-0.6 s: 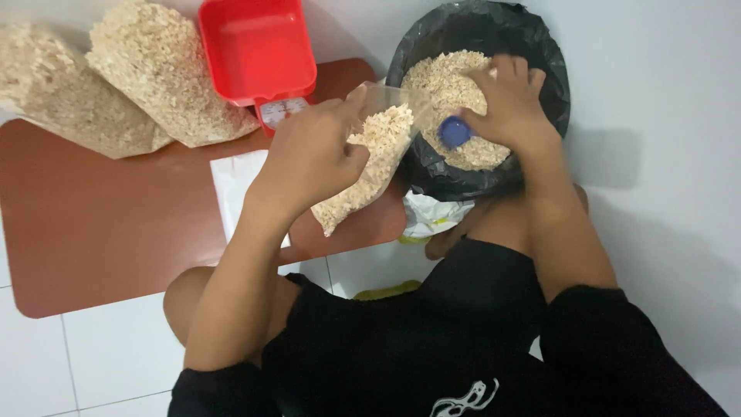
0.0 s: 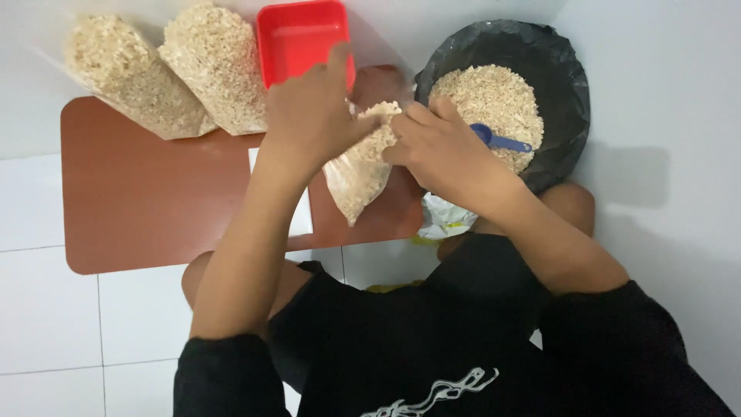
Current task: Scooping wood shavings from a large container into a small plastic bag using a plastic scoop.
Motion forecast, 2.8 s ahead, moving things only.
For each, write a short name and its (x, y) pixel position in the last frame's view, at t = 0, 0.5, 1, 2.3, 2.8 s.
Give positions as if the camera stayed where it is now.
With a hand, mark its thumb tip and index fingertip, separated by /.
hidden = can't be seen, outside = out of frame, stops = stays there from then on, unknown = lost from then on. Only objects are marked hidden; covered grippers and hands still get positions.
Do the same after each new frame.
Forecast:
small clear plastic bag of wood shavings: (361, 162) (344, 145) (336, 144) stops
left hand: (376, 117)/(339, 56) (281, 119)/(278, 101) (294, 129)/(305, 104) (283, 157)/(279, 136) (290, 146)/(291, 145)
right hand: (410, 152)/(396, 155) (411, 127)/(401, 143) (387, 141)/(369, 150) (376, 126)/(372, 124) (371, 130)/(366, 129)

